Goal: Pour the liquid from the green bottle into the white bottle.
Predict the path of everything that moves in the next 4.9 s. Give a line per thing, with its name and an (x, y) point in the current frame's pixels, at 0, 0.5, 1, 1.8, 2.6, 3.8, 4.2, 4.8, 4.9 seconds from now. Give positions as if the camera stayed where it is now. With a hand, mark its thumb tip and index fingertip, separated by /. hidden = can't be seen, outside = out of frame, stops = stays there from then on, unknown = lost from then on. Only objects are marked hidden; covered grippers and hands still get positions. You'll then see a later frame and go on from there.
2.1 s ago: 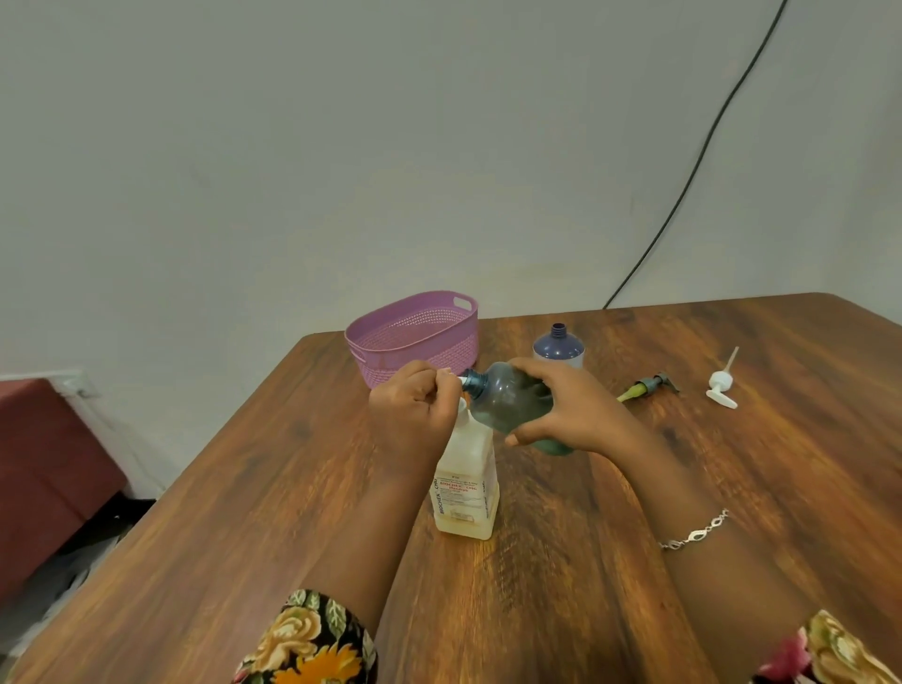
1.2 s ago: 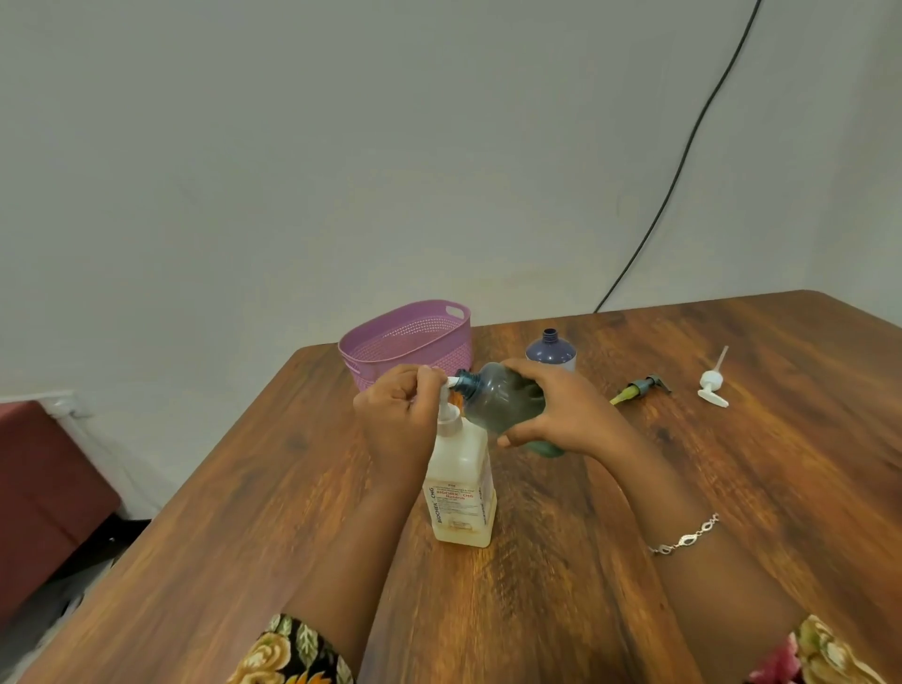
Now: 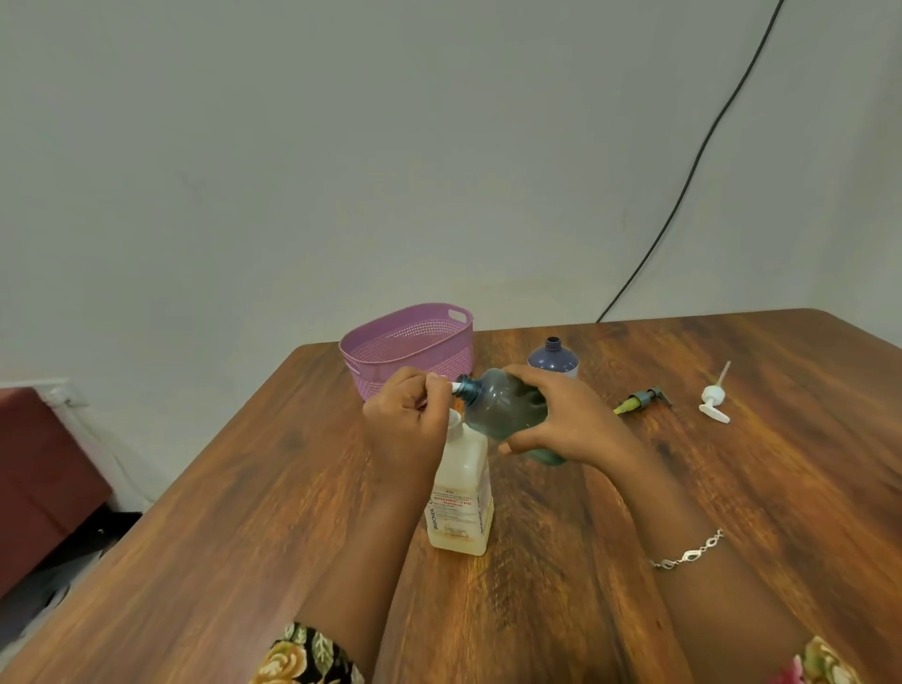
right hand: (495, 443)/(495, 361) (496, 446)/(495, 366) (493, 451)/(491, 371) (496, 446)/(495, 365) (488, 453)/(497, 381) (491, 452)/(509, 387) stops

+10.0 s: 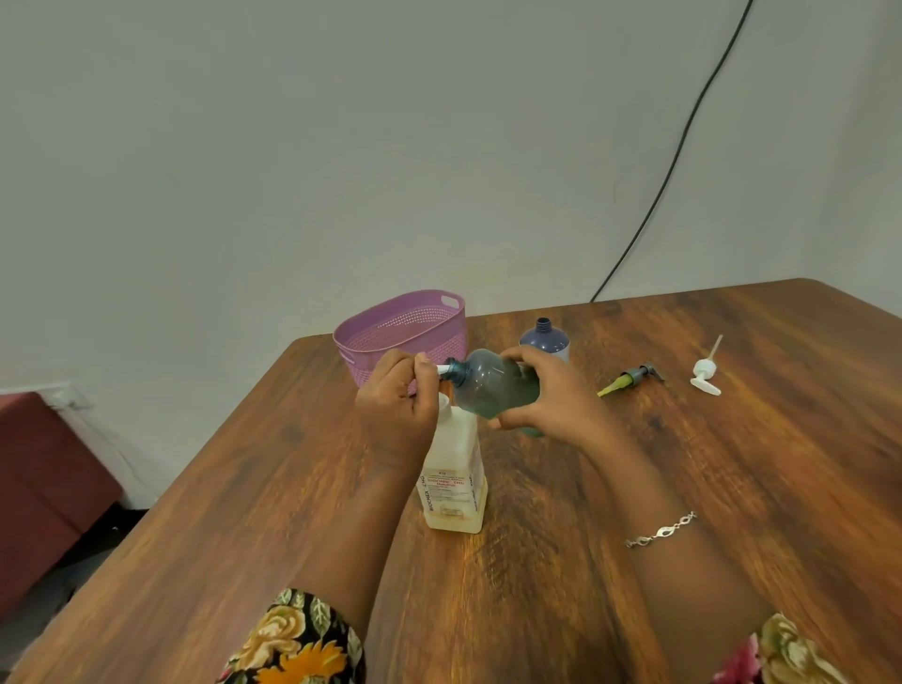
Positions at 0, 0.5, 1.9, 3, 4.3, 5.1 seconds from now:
left hand: (413, 353)/(428, 377) (413, 357)/(430, 370) (424, 379)/(434, 373) (420, 370)/(438, 378) (420, 374)/(439, 371) (425, 380)/(440, 367)

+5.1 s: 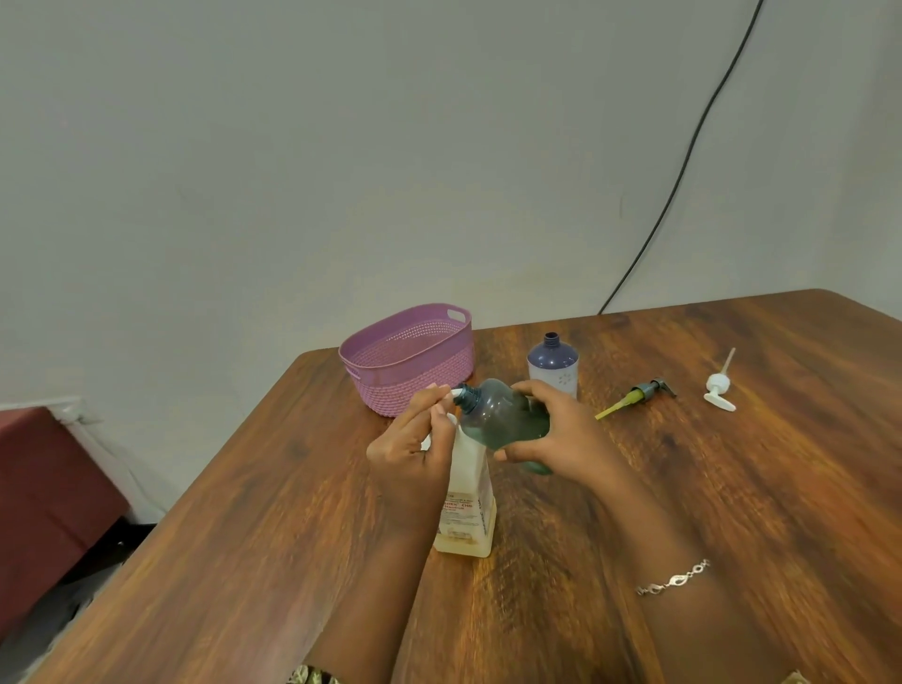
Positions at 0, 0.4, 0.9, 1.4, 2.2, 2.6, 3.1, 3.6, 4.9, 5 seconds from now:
left hand: (433, 400)/(448, 387) (430, 386)/(450, 390) (432, 383)/(447, 396) (427, 376)/(447, 385) (426, 396)/(447, 394) (425, 387)/(446, 394) (427, 386)/(447, 390) (426, 379)/(446, 391) (432, 399)/(449, 398) (433, 394)/(449, 395)

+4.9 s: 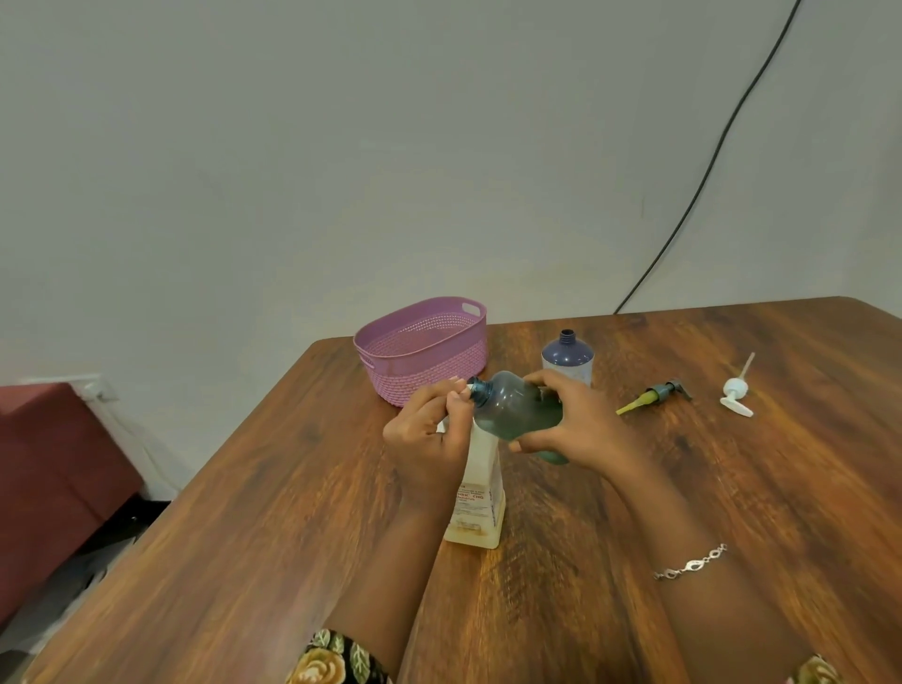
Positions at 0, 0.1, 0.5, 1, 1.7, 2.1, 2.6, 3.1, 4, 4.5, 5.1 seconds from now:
left hand: (449, 390)/(465, 390) (451, 386)/(466, 387) (448, 387)/(464, 391) (452, 387)/(465, 391) (452, 389)/(465, 397) (446, 386)/(463, 387) (445, 377)/(463, 390) (443, 368)/(460, 386) (444, 378)/(462, 390) (448, 382)/(463, 392) (451, 382)/(446, 355)

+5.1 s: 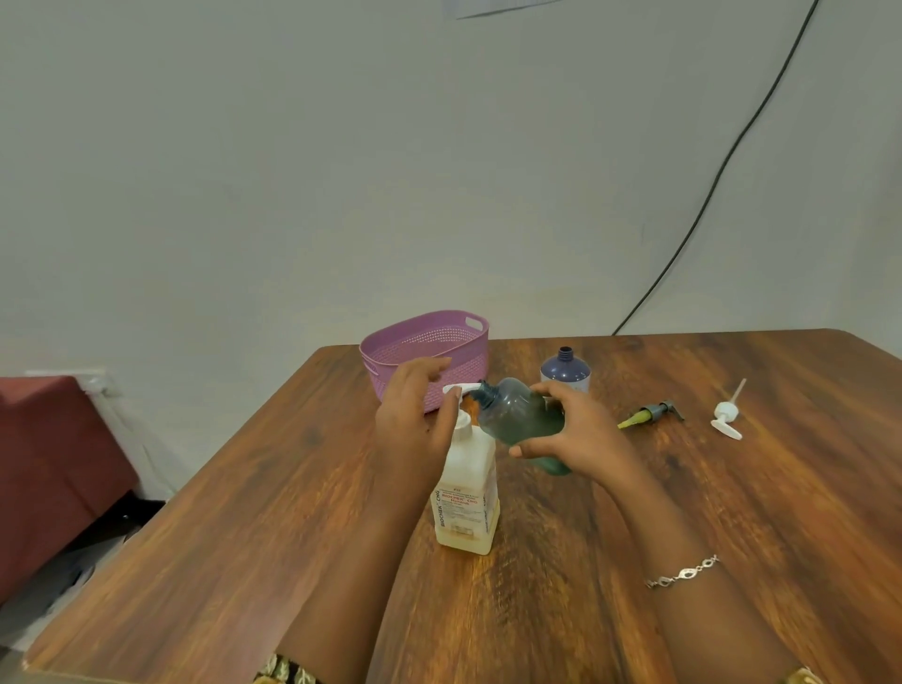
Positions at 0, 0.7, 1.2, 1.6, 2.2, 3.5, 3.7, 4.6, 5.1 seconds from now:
left hand: (454, 387)/(450, 362) (495, 427)/(473, 359) (494, 455)/(470, 360) (492, 461)/(471, 362) (490, 452)/(475, 359) (461, 422)/(468, 361) (469, 446)/(466, 365) (488, 484)/(468, 373) (483, 497)/(460, 371)

